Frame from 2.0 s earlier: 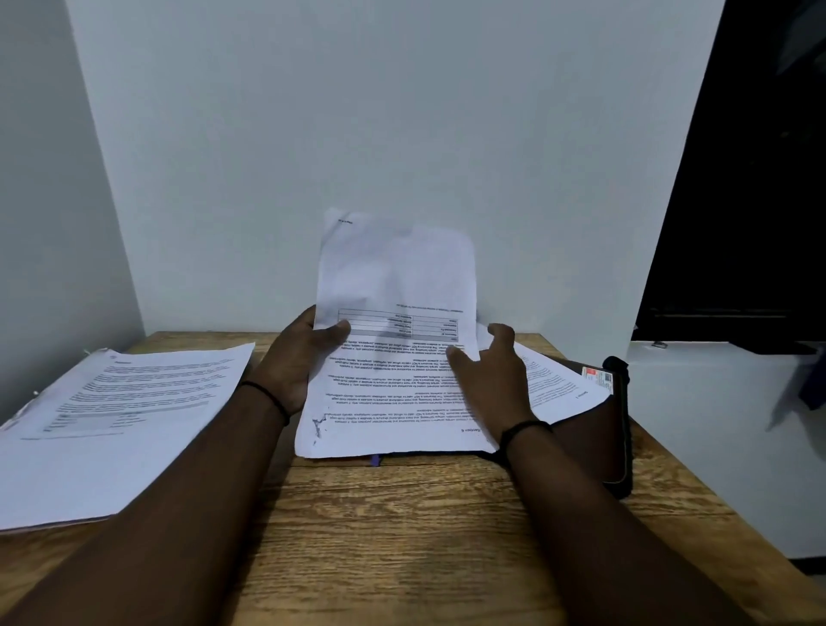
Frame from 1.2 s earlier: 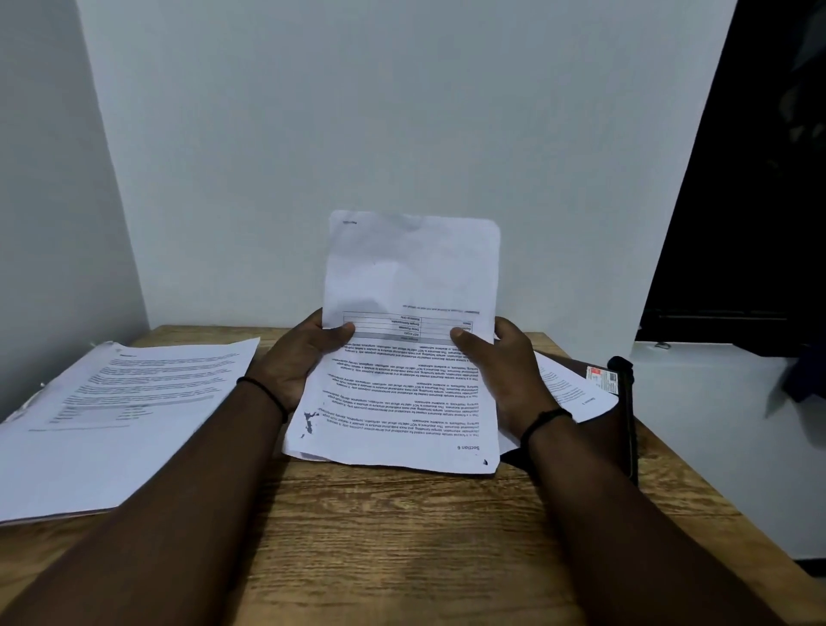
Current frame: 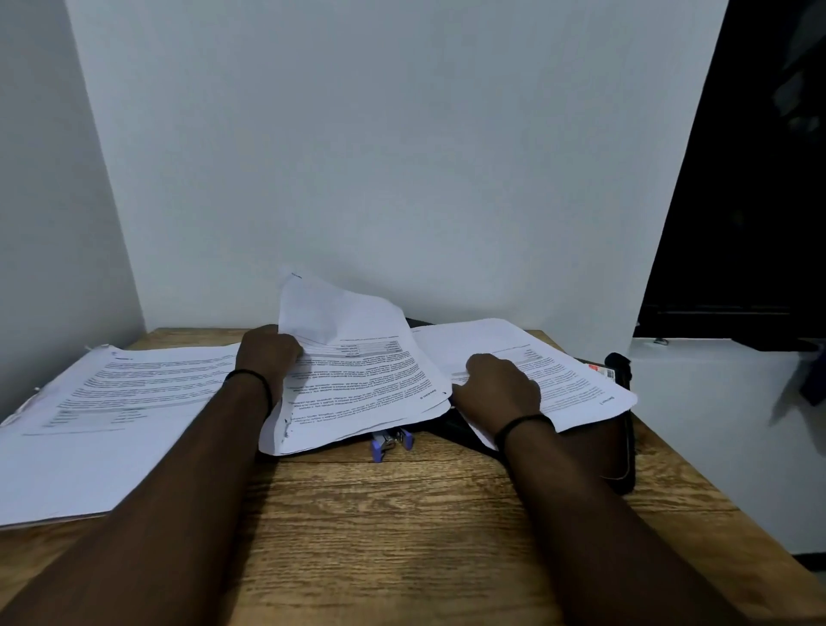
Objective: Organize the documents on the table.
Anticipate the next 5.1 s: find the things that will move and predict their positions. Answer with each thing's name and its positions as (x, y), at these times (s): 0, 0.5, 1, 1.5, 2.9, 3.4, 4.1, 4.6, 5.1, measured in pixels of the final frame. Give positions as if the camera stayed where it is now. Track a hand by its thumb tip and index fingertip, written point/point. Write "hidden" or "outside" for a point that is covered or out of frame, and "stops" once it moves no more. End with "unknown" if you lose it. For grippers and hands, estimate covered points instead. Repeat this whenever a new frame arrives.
thin sheaf of printed pages: (354, 369) (362, 367) (378, 377) (398, 368) (369, 329) (327, 220) (317, 209) (385, 355) (396, 369)
loose printed sheet: (537, 372) (554, 365) (469, 369) hidden hidden hidden hidden hidden hidden
left hand: (296, 345)/(293, 341) (304, 352)/(301, 342) (355, 349)/(365, 354) (362, 355)/(370, 348) (306, 311)/(315, 295) (271, 262)/(318, 268) (259, 163)/(222, 199) (284, 309)/(311, 315) (312, 333)/(332, 334)
right hand: (447, 382)/(468, 385) (498, 354)/(495, 358) (418, 326)/(425, 313) (437, 341)/(440, 333) (419, 343)/(426, 323) (394, 322)/(401, 294) (438, 177)/(484, 148) (452, 320)/(467, 350) (459, 336)/(464, 335)

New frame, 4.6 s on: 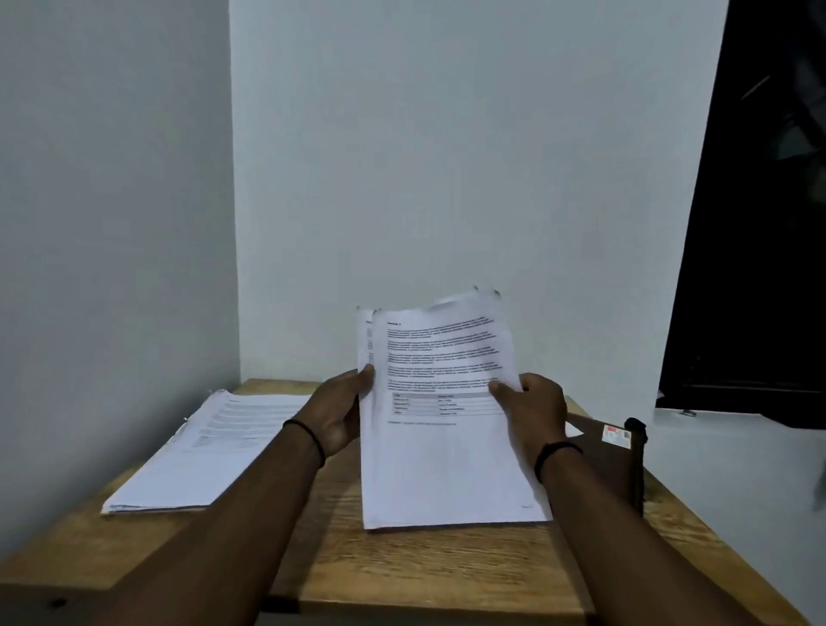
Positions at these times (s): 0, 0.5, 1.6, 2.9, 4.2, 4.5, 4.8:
thin sheaf of printed pages: (441, 407) (446, 420) (449, 386) (269, 459) hidden hidden hidden
printed title pages with torn corner: (572, 430) (572, 430) hidden (481, 418) (297, 357) (267, 396) (254, 451)
left hand: (374, 370)/(389, 374) (385, 388)/(398, 390) (421, 379)/(413, 363) (281, 403)/(284, 405) (254, 312)/(250, 309) (228, 367)/(208, 368) (206, 429)/(184, 436)
right hand: (492, 383)/(503, 406) (496, 396)/(500, 395) (479, 394)/(484, 379) (384, 432)/(402, 416) (352, 331)/(366, 319) (316, 411)/(312, 408) (299, 443)/(312, 441)

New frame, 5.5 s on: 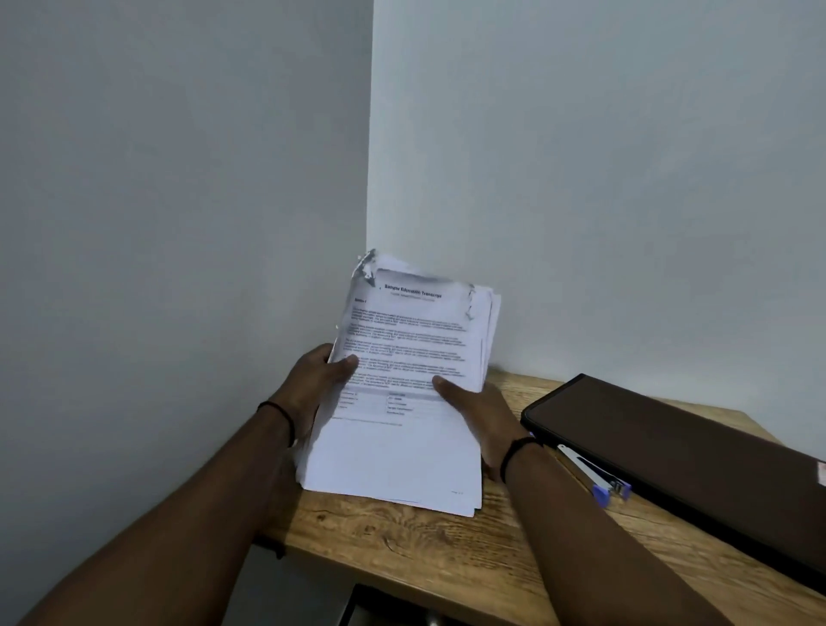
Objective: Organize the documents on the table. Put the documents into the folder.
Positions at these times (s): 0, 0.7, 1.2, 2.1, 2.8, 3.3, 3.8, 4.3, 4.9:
thick stack of printed documents: (403, 390) (411, 358) (400, 398) (384, 395) stops
brown zippered folder: (684, 465) (684, 465) (684, 465) (684, 465) (680, 457) (643, 445) (646, 425) (655, 426) (655, 426)
blue and silver stapler: (592, 474) (592, 474) (592, 474) (587, 469) (708, 470) (673, 448) (668, 423) (637, 419) (631, 419)
small blue and white staple box: (531, 445) (531, 445) (531, 445) (533, 441) (608, 434) (584, 436) (594, 416) stops
left hand: (360, 363)/(360, 363) (378, 357)/(370, 358) (346, 381)/(334, 377) (546, 447)/(521, 434) (608, 433)/(600, 432) (593, 435)/(574, 434) (606, 417)/(585, 419) (596, 415)/(584, 424) (596, 414)/(587, 422)
right hand: (426, 380)/(440, 379) (429, 388)/(446, 370) (446, 398)/(447, 402) (587, 475)/(610, 465) (714, 471)/(734, 473) (681, 455)/(696, 452) (677, 426)/(689, 424) (637, 427)/(653, 426) (624, 428)/(631, 422)

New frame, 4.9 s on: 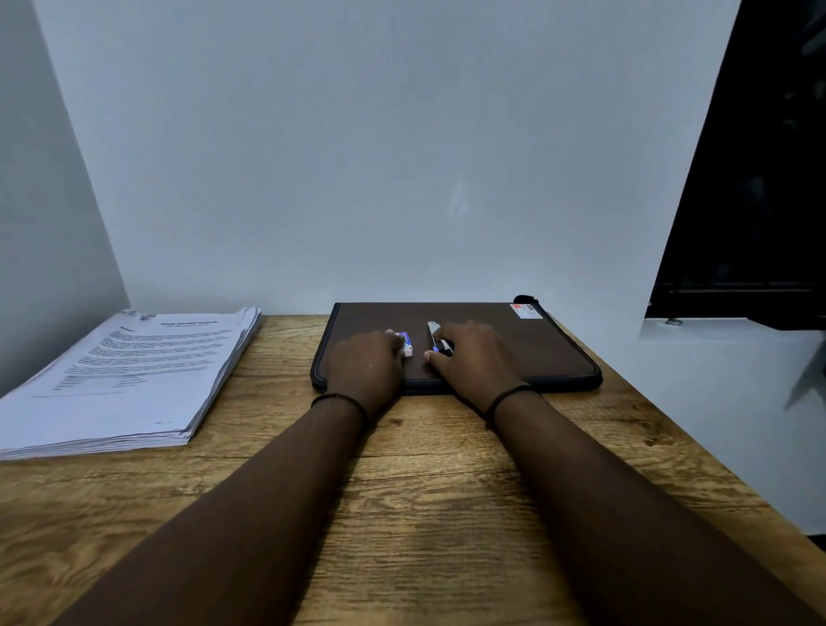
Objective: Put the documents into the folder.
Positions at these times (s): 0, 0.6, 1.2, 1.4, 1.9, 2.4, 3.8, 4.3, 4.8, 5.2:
thick stack of printed documents: (133, 376) (133, 376) (133, 376) (133, 376) (133, 376) (148, 376) (246, 244) (304, 334) (402, 397) (400, 385)
small blue and white staple box: (404, 343) (405, 344) (402, 344) (401, 344) (388, 343) (373, 342) hidden hidden hidden hidden
left hand: (399, 343)/(394, 354) (400, 343)/(404, 337) (393, 345)/(390, 348) (391, 345)/(389, 344) (287, 325)/(283, 317) (58, 370)/(45, 380) (130, 241)/(161, 218) (193, 284)/(214, 263) (268, 339)/(287, 331) (271, 357)/(282, 351)
right hand: (427, 352)/(437, 345) (427, 350)/(435, 346) (434, 351)/(436, 346) (433, 351)/(435, 347) (347, 355)/(351, 371) (188, 350)/(203, 368) (284, 227)/(323, 209) (341, 284)/(353, 258) (394, 329)/(415, 317) (302, 352)/(325, 337)

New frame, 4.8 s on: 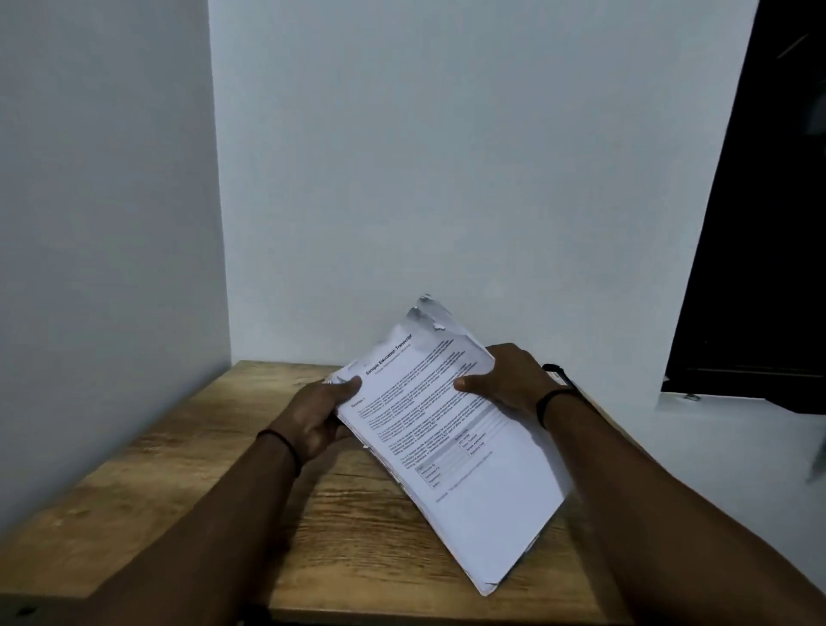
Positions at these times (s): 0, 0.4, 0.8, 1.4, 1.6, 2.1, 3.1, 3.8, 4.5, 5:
left hand: (363, 386)/(373, 381) (355, 401)/(360, 397) (347, 384)/(366, 395) (345, 402)/(365, 404) (342, 401)/(365, 401) (343, 387)/(369, 401) (341, 405)/(366, 406) (343, 405)/(366, 406) (349, 398)/(372, 402) (347, 410)/(368, 399)
right hand: (453, 385)/(467, 377) (382, 398)/(398, 388) (350, 419)/(362, 429) (412, 393)/(406, 359) (376, 411)/(373, 412) (369, 403)/(378, 409) (398, 398)/(384, 375) (377, 402)/(388, 409) (359, 412)/(380, 426) (374, 403)/(391, 415)

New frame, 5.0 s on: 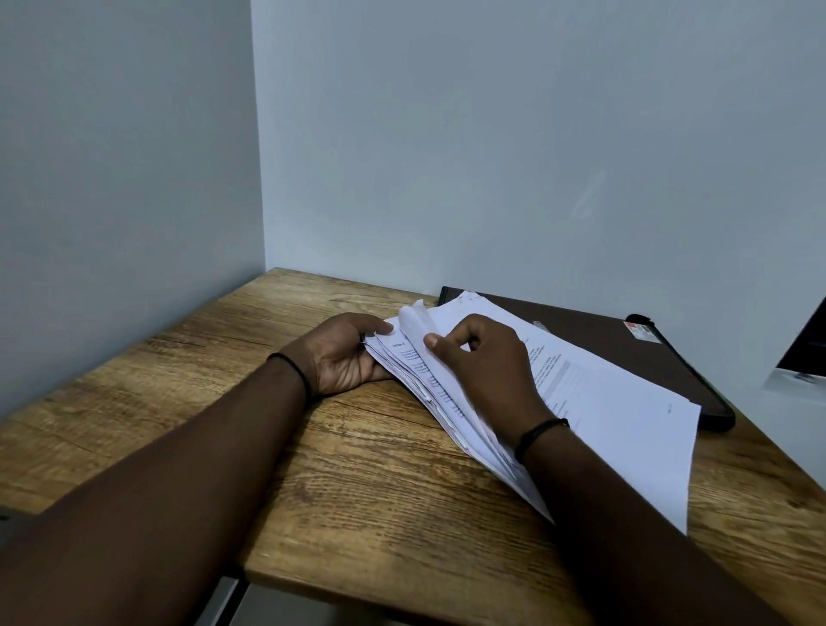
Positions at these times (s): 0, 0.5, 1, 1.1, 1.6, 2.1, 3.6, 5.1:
printed title pages with torn corner: hidden hidden hidden hidden hidden (585, 390) (302, 184) (261, 372)
thick stack of printed documents: (547, 400) (550, 401) (562, 404) (565, 404) (585, 405) (593, 422) stops
left hand: (393, 337)/(419, 328) (389, 327)/(417, 332) (388, 290)/(400, 319) (398, 279)/(409, 332) (437, 311)/(423, 337) (371, 257)/(373, 285) outside (243, 311)/(235, 306)
right hand: (430, 334)/(450, 351) (403, 354)/(417, 357) (455, 318)/(468, 347) (458, 310)/(465, 336) (452, 325)/(444, 333) (456, 339)/(481, 355) (376, 175)/(393, 161) (340, 336)/(344, 351)

